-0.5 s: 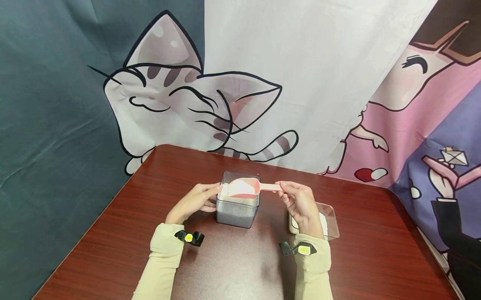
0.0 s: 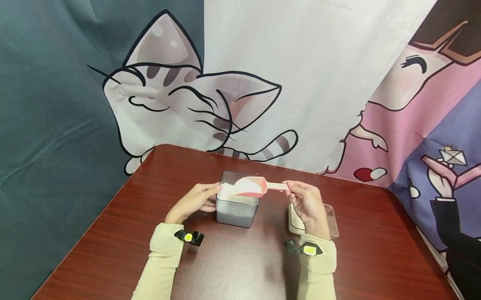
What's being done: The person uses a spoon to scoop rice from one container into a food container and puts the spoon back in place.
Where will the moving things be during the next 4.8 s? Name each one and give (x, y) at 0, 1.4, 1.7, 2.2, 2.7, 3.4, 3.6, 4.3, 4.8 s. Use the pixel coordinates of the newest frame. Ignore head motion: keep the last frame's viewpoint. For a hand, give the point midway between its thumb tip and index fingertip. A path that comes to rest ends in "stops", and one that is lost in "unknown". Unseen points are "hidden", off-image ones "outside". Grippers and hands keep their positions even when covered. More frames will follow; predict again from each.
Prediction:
pink plastic scoop: (262, 186) (329, 199) (343, 203) (352, 209) (354, 213) (353, 217) stops
right hand: (287, 183) (359, 204) (375, 211) (386, 217) (387, 222) (384, 222) (384, 221) (380, 218) (381, 216)

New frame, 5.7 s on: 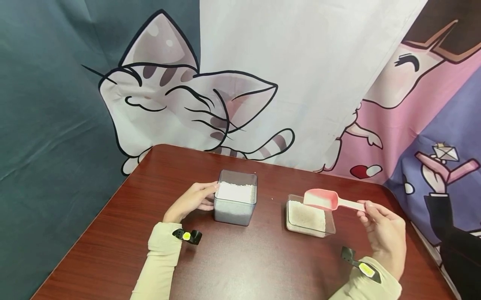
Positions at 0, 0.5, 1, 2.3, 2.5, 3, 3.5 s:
pink plastic scoop: (334, 201) (310, 188) (268, 180) (251, 184) (249, 188) (244, 190) (236, 193)
right hand: (366, 203) (340, 187) (295, 174) (268, 174) (265, 174) (254, 178) (242, 183)

